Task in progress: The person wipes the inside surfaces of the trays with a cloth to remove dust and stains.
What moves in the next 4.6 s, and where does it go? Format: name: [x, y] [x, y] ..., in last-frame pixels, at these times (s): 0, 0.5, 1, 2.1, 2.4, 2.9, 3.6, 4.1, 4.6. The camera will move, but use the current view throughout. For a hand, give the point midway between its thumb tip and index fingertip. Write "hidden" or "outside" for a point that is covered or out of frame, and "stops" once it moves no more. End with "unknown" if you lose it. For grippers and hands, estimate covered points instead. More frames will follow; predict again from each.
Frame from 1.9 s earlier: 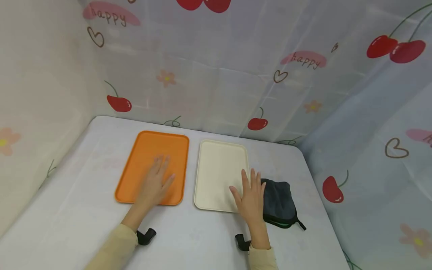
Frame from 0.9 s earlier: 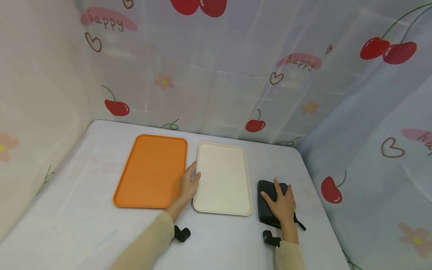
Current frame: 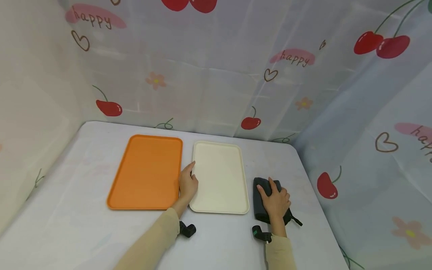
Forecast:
cream white tray: [218, 177] [219, 178] [219, 181] [217, 186] [215, 185] [208, 173] stops
dark grey cloth: [271, 201] [271, 201] [270, 201] [271, 201] [271, 201] [270, 199] [260, 163] [248, 155] [244, 154]
left hand: [195, 168] [196, 169] [196, 168] [196, 167] [193, 163] [179, 152] [175, 149] [177, 149] [179, 150]
right hand: [266, 183] [265, 184] [265, 184] [265, 184] [265, 185] [274, 181] [271, 142] [256, 131] [251, 131]

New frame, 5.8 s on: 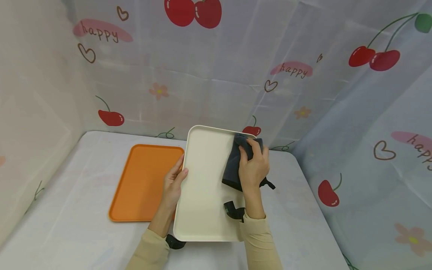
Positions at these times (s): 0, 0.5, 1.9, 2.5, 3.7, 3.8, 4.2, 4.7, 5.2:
dark grey cloth: [243, 163] [242, 163] [222, 160] [209, 162] [228, 165] [231, 166] [247, 168] stops
right hand: [245, 142] [244, 142] [221, 138] [203, 141] [226, 143] [230, 143] [248, 146] stops

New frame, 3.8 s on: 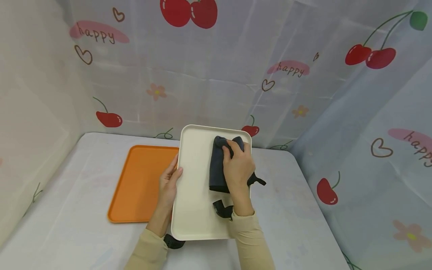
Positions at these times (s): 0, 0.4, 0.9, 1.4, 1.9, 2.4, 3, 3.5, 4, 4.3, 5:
dark grey cloth: [228, 165] [245, 167] [245, 169] [243, 169] [237, 169] [226, 168] [201, 170] [200, 170] [202, 171] [207, 171] [230, 172]
right hand: [227, 143] [245, 145] [246, 147] [246, 147] [238, 146] [225, 146] [196, 147] [194, 148] [197, 148] [203, 149] [231, 150]

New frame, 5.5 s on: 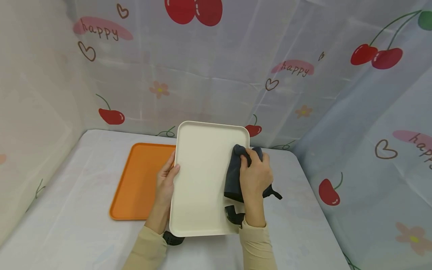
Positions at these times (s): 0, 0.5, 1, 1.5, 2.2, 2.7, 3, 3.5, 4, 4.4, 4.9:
dark grey cloth: [245, 173] [244, 174] [233, 175] [216, 174] [201, 177] [203, 178] [203, 178] [206, 178] [225, 179] [241, 180] [247, 181]
right hand: [246, 151] [246, 152] [234, 153] [213, 153] [194, 155] [197, 155] [197, 155] [202, 155] [223, 157] [241, 158] [248, 159]

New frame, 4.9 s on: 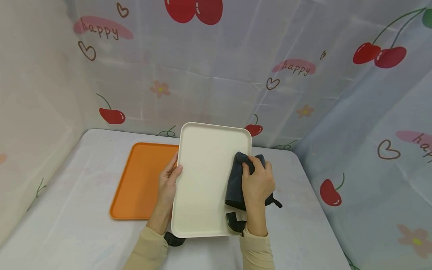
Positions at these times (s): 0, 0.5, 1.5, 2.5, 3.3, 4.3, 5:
dark grey cloth: [247, 181] [246, 182] [224, 184] [202, 187] [218, 188] [248, 191] [240, 191]
right hand: [249, 159] [248, 160] [223, 162] [195, 164] [214, 165] [249, 168] [242, 169]

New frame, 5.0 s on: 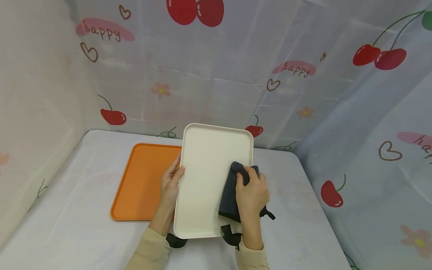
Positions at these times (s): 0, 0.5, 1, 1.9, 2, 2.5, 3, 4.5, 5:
dark grey cloth: [241, 192] [222, 191] [203, 191] [204, 192] [206, 192] [227, 194] [243, 193] [224, 198] [201, 199]
right hand: [243, 170] [220, 168] [197, 169] [199, 169] [201, 169] [223, 171] [243, 171] [221, 175] [195, 177]

